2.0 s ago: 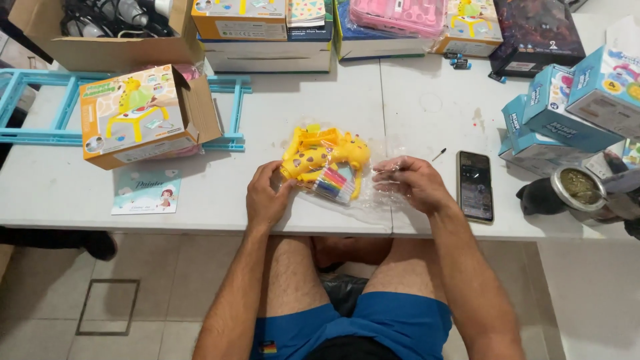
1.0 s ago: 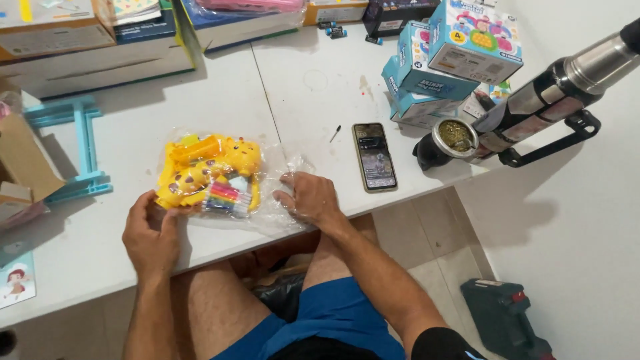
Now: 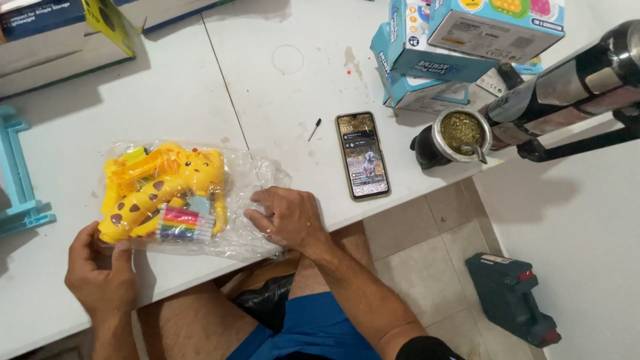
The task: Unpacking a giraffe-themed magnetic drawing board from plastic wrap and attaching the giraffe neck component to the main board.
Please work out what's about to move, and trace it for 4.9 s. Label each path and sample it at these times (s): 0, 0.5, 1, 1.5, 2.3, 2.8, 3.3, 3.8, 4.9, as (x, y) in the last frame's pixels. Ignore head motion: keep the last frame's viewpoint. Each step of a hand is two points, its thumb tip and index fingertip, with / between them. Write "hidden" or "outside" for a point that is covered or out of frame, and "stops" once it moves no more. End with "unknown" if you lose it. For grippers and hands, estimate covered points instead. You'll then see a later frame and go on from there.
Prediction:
clear plastic bag: (192, 200) (191, 199) (196, 200) (196, 202) (192, 197) (191, 198) (191, 198) (190, 201) (173, 203)
yellow giraffe neck piece: (165, 190) (165, 190) (165, 190) (164, 191) (167, 181) (171, 182) (177, 177) (176, 187) (277, 152)
yellow drawing board: (168, 201) (168, 201) (168, 201) (168, 201) (132, 233) (74, 285) outside stops
pack of colored markers: (185, 224) (185, 224) (185, 224) (185, 224) (152, 254) (91, 305) outside stops
bunch of yellow plastic legs: (142, 167) (142, 167) (142, 167) (142, 167) (124, 180) (106, 193) (92, 201) stops
small yellow-green eraser: (134, 156) (134, 156) (134, 156) (134, 156) (119, 166) hidden hidden hidden hidden
left hand: (122, 241)/(95, 222) (121, 239)/(95, 221) (121, 241)/(95, 223) (125, 241)/(96, 225) (148, 247)/(107, 226) (139, 251)/(101, 229) (140, 250)/(100, 225) (139, 247)/(104, 226) (95, 251)/(85, 242)
right hand: (248, 212)/(252, 198) (336, 171)/(368, 124) (323, 193)/(329, 181) (223, 218)/(222, 196) (209, 204)/(224, 188) (196, 224)/(213, 183) (207, 208)/(215, 175) (183, 214)/(178, 162) (266, 179)/(298, 155)

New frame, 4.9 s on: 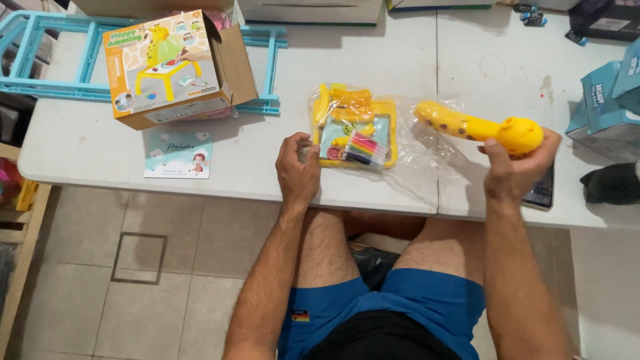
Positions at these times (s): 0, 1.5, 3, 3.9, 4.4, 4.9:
clear plastic bag: (385, 135) (359, 132) (368, 141) (336, 100) (278, 38) outside
yellow giraffe neck piece: (480, 129) (444, 100) stops
yellow drawing board: (354, 135) (342, 131) (362, 139) (371, 144) stops
pack of colored markers: (364, 150) (351, 147) (354, 153) (348, 152) stops
bunch of yellow plastic legs: (350, 101) (338, 107) (353, 109) (359, 116) stops
small yellow-green eraser: hidden (324, 92) (342, 92) (323, 103) stops
light blue Painter booklet: (350, 136) (344, 133) (374, 137) (373, 149) stops
left hand: (313, 147)/(308, 137) (297, 143)/(295, 146) (294, 140)/(294, 140) (308, 48)/(305, 50) unknown
right hand: (492, 138)/(529, 129) (400, 134)/(392, 124) (399, 136)/(397, 123) (421, 157)/(431, 142) (415, 169)/(423, 154) (416, 170)/(421, 158)

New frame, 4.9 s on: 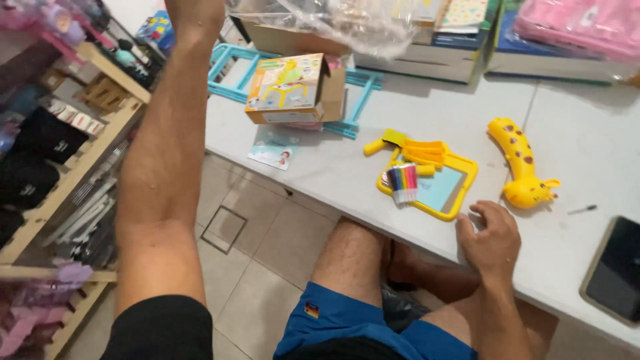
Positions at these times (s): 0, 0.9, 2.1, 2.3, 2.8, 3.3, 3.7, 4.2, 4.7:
clear plastic bag: (335, 22) (212, 106) (222, 106) stops
pack of colored markers: (403, 184) (403, 184) (366, 179) (325, 165) (322, 155) stops
bunch of yellow plastic legs: (424, 154) (424, 154) (424, 154) (424, 154) (430, 155) (438, 153) (377, 125) (373, 130) (372, 129)
left hand: outside (223, 124)/(208, 129) (375, 182)/(355, 165) (332, 162)/(318, 142) (419, 179)/(423, 157) (420, 165)/(446, 139) (380, 141)/(377, 109) (374, 145)/(370, 121) (379, 156)/(379, 144)

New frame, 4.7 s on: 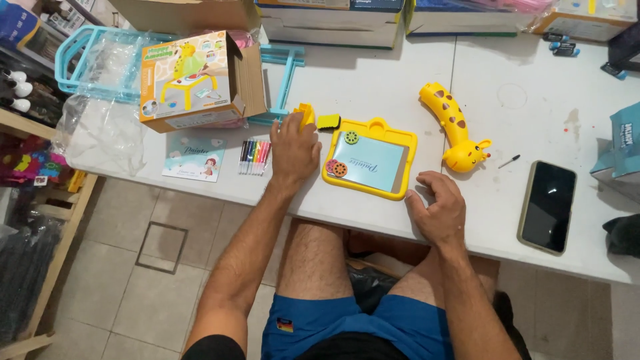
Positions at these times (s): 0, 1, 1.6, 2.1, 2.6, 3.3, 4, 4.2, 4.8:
small round picture discs: (338, 169) (332, 162) (349, 136) (341, 104) (347, 102) stops
light blue Painter booklet: (367, 163) (367, 163) (367, 163) (367, 163) (367, 163) (369, 165) (367, 165) (367, 167) (251, 150)
left hand: (318, 142)/(315, 129) (337, 167)/(337, 153) (349, 146)/(354, 131) (348, 115)/(346, 104) unknown
right hand: (408, 190)/(417, 179) (409, 187)/(417, 178) (409, 187)/(416, 180) (408, 189)/(415, 181) (409, 191)/(414, 177) (388, 199)/(404, 181) (391, 192)/(402, 178) stops

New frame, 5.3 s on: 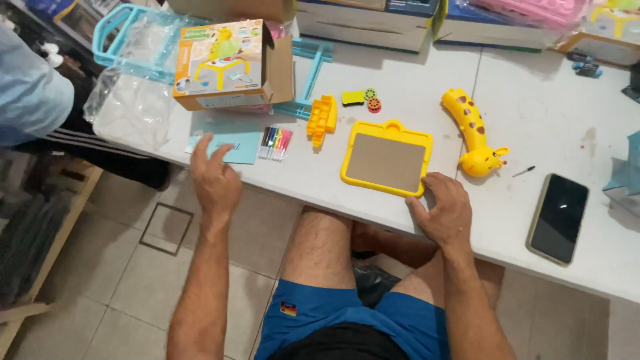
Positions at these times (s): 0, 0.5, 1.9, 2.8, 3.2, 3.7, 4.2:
white card with brown back: (385, 163) (390, 161) (398, 205) (406, 234) (395, 232) (379, 220) (389, 219)
left hand: (227, 163)/(235, 146) (368, 159)/(368, 136) (348, 243)/(347, 194) (360, 241)/(370, 230) (348, 239)/(359, 232) (337, 231)/(347, 226) (346, 223)/(354, 218)
right hand: (404, 197)/(422, 181) (407, 195)/(421, 178) (431, 234)/(443, 211) (432, 263)/(436, 255) (420, 263)/(422, 248) (411, 247)/(410, 242) (419, 241)/(424, 248)

